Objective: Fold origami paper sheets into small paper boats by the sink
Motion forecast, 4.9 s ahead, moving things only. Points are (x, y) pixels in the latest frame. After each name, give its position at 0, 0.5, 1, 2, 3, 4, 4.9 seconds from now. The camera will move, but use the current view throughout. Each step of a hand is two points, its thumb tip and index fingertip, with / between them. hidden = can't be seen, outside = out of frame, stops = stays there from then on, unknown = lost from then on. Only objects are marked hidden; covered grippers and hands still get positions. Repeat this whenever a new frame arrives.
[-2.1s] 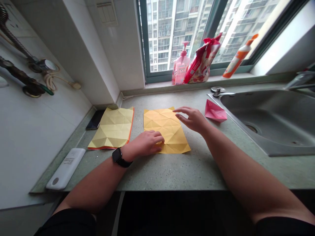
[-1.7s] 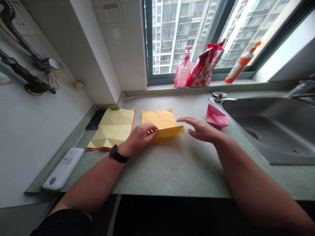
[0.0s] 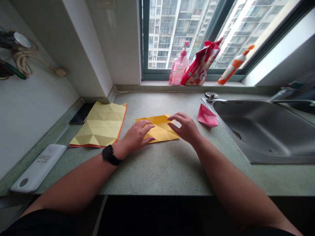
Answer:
left hand: (155, 138)/(155, 128) (154, 139)/(153, 128) (153, 142)/(152, 128) (151, 136)/(150, 136) (144, 120)/(142, 123) (155, 145)/(159, 139) (150, 130)/(151, 127)
right hand: (168, 123)/(166, 121) (156, 137)/(155, 124) (166, 140)/(162, 124) (166, 127)/(162, 125) (171, 120)/(172, 119) (169, 126)/(167, 129) (172, 134)/(166, 124)

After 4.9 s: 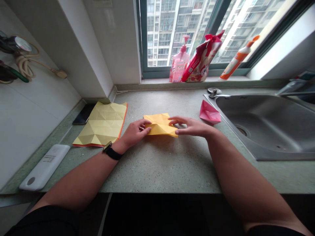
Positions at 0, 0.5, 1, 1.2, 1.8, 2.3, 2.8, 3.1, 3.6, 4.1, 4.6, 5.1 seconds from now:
left hand: (151, 128)/(151, 125) (155, 141)/(154, 126) (149, 130)/(150, 133) (147, 127)/(148, 121) (151, 131)/(157, 130) (156, 135)/(155, 132) (158, 138)/(162, 133) (157, 138)/(162, 133) (157, 138)/(166, 131) (160, 141)/(163, 135) (154, 148)/(153, 147) (151, 131)/(148, 125)
right hand: (173, 132)/(167, 122) (172, 128)/(168, 126) (174, 132)/(169, 133) (173, 130)/(170, 129) (169, 126)/(166, 114) (161, 130)/(160, 128) (163, 128)/(164, 123) (171, 122)/(172, 115) (166, 125)/(162, 126) (165, 127)/(162, 128) (166, 127)/(162, 128) (163, 127)/(163, 127)

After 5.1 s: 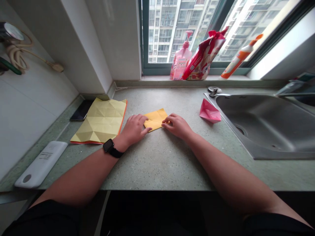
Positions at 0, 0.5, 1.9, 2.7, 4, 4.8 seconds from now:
golden yellow origami paper sheet: (156, 120) (156, 119) (155, 121) (148, 117) (150, 119) (152, 121)
left hand: (150, 129)/(148, 123) (146, 124)/(146, 120) (144, 123)/(141, 118) (151, 128)/(150, 129) (150, 132)/(150, 133) (152, 133)/(156, 131)
right hand: (163, 125)/(163, 125) (165, 124)/(163, 124) (166, 125)/(163, 127) (180, 115)/(171, 107) (169, 128)/(163, 129) (165, 124)/(162, 118)

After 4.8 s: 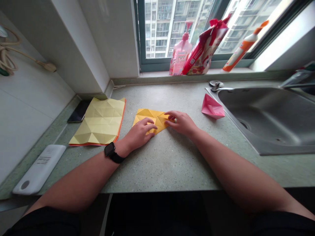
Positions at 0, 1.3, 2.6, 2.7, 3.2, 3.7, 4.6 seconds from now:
left hand: (153, 133)/(157, 130) (157, 134)/(159, 136) (163, 136)/(165, 130) (163, 136)/(164, 131) (157, 140)/(155, 141) (149, 135)/(151, 134) (147, 128)/(151, 126)
right hand: (166, 122)/(163, 116) (161, 127)/(160, 117) (165, 124)/(162, 126) (164, 125)/(161, 127) (163, 126)/(162, 127) (169, 122)/(165, 122) (169, 123)/(163, 126)

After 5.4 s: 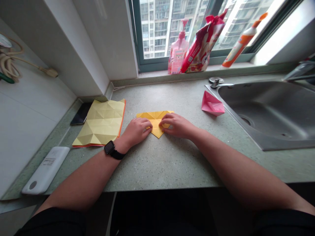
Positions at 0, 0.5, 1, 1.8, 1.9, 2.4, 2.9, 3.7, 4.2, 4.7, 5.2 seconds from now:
golden yellow origami paper sheet: (156, 122) (157, 119) (156, 119) (157, 119) (157, 119) (157, 118) (158, 128) stops
left hand: (151, 129)/(152, 130) (154, 134)/(157, 131) (156, 137)/(159, 136) (141, 123)/(141, 122) (139, 122)/(140, 121) (154, 136)/(159, 129) (151, 130)/(152, 127) (151, 135)/(151, 131) (147, 129)/(149, 129) (147, 128)/(151, 119) (150, 129)/(157, 130)
right hand: (162, 129)/(159, 127) (161, 129)/(157, 130) (159, 134)/(159, 129) (159, 135)/(158, 129) (159, 135)/(158, 129) (160, 129)/(158, 130) (161, 136)/(153, 132) (164, 132)/(156, 131) (164, 129)/(158, 128) (164, 127)/(158, 122) (162, 126)/(160, 123)

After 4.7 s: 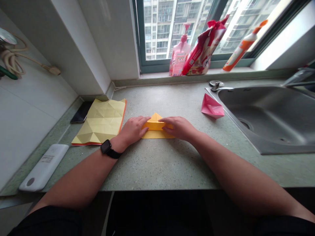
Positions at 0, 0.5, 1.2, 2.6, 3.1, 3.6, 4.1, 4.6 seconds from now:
golden yellow origami paper sheet: (156, 127) (157, 127) (159, 127) (158, 125) (156, 126) (157, 125) (159, 123) (162, 120)
left hand: (147, 128)/(151, 119) (149, 130)/(156, 130) (150, 131)/(157, 132) (155, 132)/(158, 132) (142, 131)/(138, 133) (139, 130)/(144, 128) (146, 128)/(148, 131) (148, 124)/(152, 116)
right hand: (164, 128)/(158, 123) (162, 127)/(160, 124) (168, 128)/(166, 117) (162, 128)/(159, 130) (162, 128)/(159, 130) (164, 127)/(161, 128) (162, 126)/(161, 125) (167, 121)/(161, 121)

